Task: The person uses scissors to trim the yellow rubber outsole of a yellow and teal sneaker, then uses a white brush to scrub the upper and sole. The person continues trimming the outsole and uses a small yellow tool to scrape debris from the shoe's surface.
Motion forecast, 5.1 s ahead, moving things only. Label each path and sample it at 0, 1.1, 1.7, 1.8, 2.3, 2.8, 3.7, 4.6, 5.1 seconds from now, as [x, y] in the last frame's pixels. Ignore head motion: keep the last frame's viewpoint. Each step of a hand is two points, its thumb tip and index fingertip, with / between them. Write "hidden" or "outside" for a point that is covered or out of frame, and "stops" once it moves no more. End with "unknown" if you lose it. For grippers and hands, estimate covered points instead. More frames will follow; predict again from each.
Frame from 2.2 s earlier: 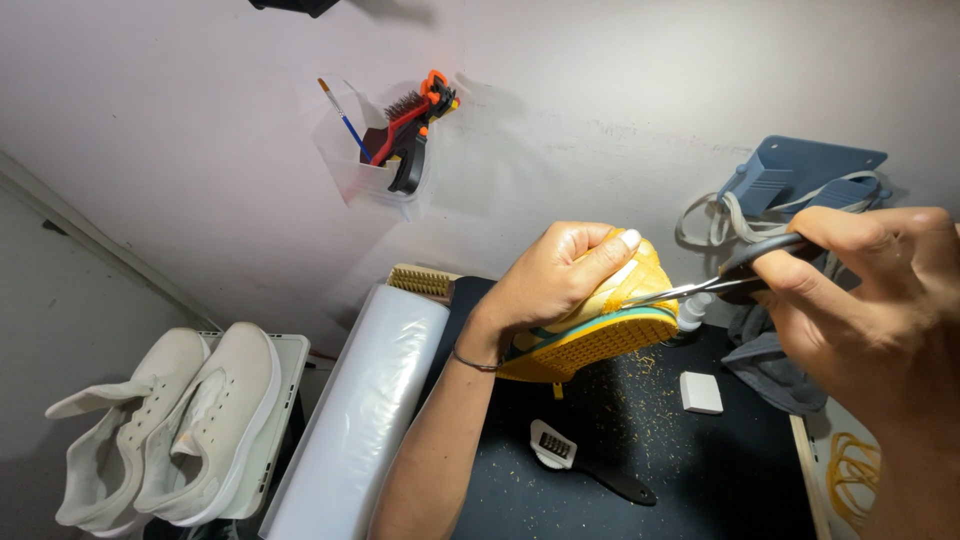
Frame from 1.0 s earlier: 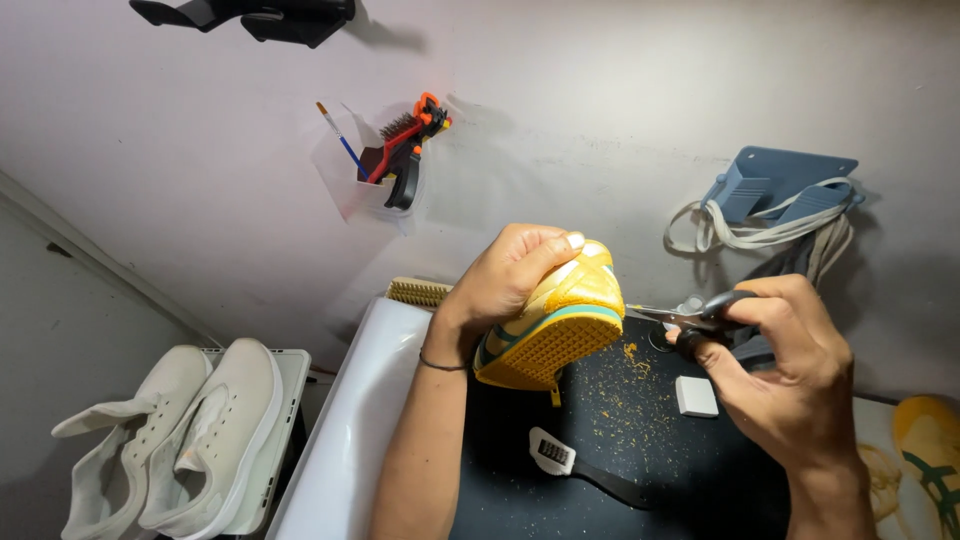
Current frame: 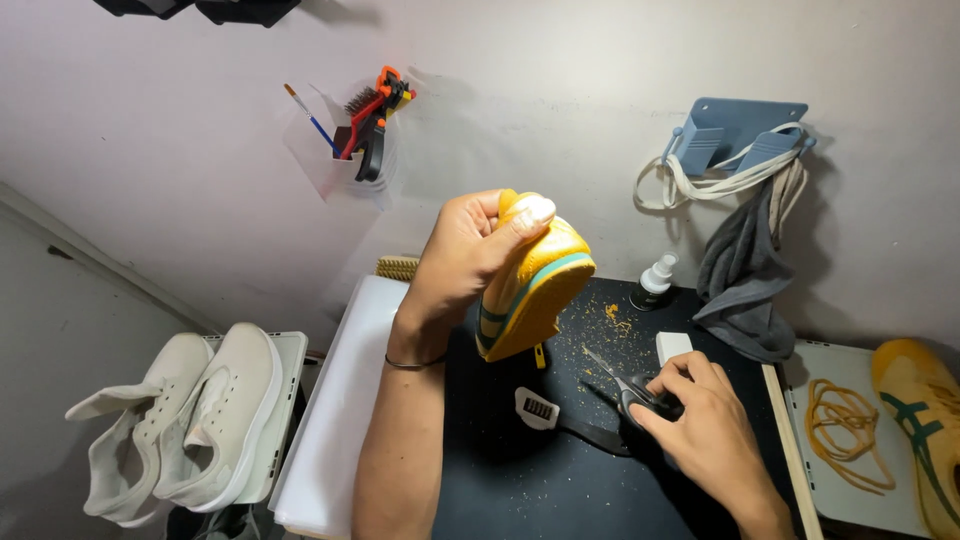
yellow and teal sneaker: [534, 282] [488, 307] [460, 325] [454, 328] [457, 341] [463, 361] [505, 360] [498, 364] [497, 364]
black-handled scissors: [630, 391] hidden [598, 389] stops
small yellow brush tool: [538, 354] [538, 354] [538, 354] [526, 318] [531, 328] [534, 337] [608, 393] [606, 383] [606, 373]
left hand: [547, 211]/[535, 245] [497, 305]/[488, 299] [457, 328]/[457, 323] [449, 332]/[451, 320] [447, 350]/[452, 316] [455, 359]/[464, 333] [518, 365]/[518, 336] [504, 372]/[504, 342] [504, 373]/[504, 348]
right hand: [637, 412]/[649, 402] [548, 399]/[550, 395] [529, 324]/[543, 318] [524, 317]/[542, 313] [544, 338]/[559, 344] [580, 351]/[562, 353] [632, 434]/[616, 404] [626, 402]/[620, 386] [628, 396]/[619, 373]

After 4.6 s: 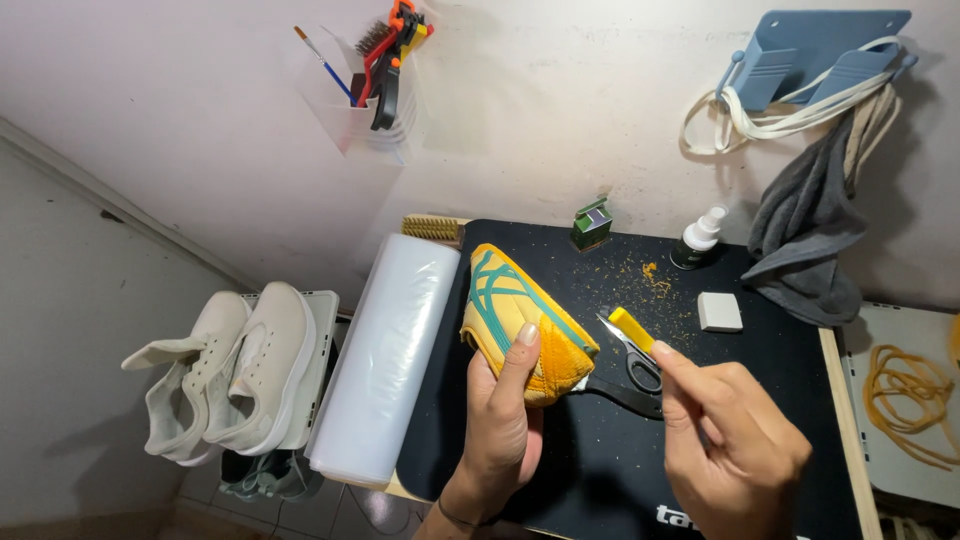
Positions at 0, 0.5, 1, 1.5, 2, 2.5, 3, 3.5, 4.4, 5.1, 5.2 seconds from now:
yellow and teal sneaker: [525, 322] [524, 323] [523, 323] [521, 324] [508, 323] [500, 323] [498, 323] [508, 323] [506, 327] [494, 327] [492, 328]
small yellow brush tool: [645, 342] [648, 328] [623, 347] [609, 381] [572, 392] [563, 372] [545, 373] [548, 406] [600, 351] [528, 398] hidden
left hand: [532, 331]/[532, 300] [531, 332]/[532, 307] [533, 333]/[545, 305] [530, 335]/[539, 309] [503, 327]/[508, 301] [489, 329]/[490, 296] [489, 327]/[495, 296] [505, 330]/[509, 303] [497, 334]/[498, 303] [482, 336]/[486, 302] [480, 335]/[485, 301]
right hand: [664, 365]/[659, 348] [667, 358]/[658, 333] [660, 377]/[637, 348] [644, 406]/[620, 382] [603, 410]/[589, 394] [599, 387]/[595, 378] [607, 391]/[589, 377] [611, 400]/[589, 380] [644, 361]/[628, 344] [591, 385]/[579, 368] [609, 370]/[601, 357]

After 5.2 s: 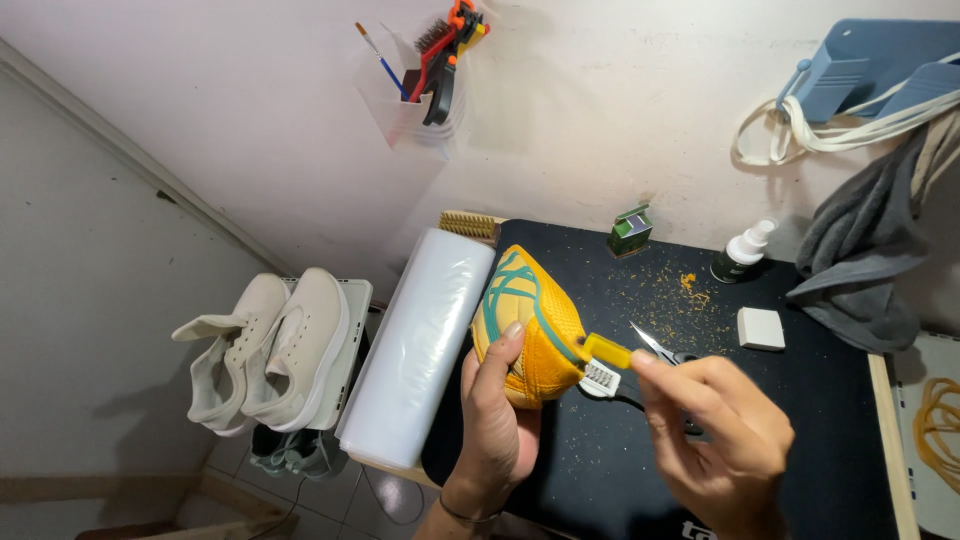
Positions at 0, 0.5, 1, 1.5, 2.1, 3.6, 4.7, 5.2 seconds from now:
yellow and teal sneaker: [528, 326] [538, 327] [553, 329] [532, 320] [527, 320] [566, 323] [551, 319] [542, 319]
small yellow brush tool: [624, 359] [633, 347] [655, 362] [656, 347] [626, 349] [667, 311] [686, 363] [673, 363]
left hand: [517, 331]/[522, 298] [532, 335]/[535, 302] [553, 338]/[556, 308] [516, 318]/[523, 291] [505, 318]/[516, 288] [580, 330]/[587, 314] [548, 323]/[541, 296] [527, 320]/[530, 289]
right hand: [646, 375]/[639, 361] [662, 365]/[652, 349] [690, 377]/[675, 361] [672, 364]/[671, 348] [649, 363]/[640, 351] [692, 323]/[671, 303] [705, 378]/[696, 366] [683, 379]/[678, 363]

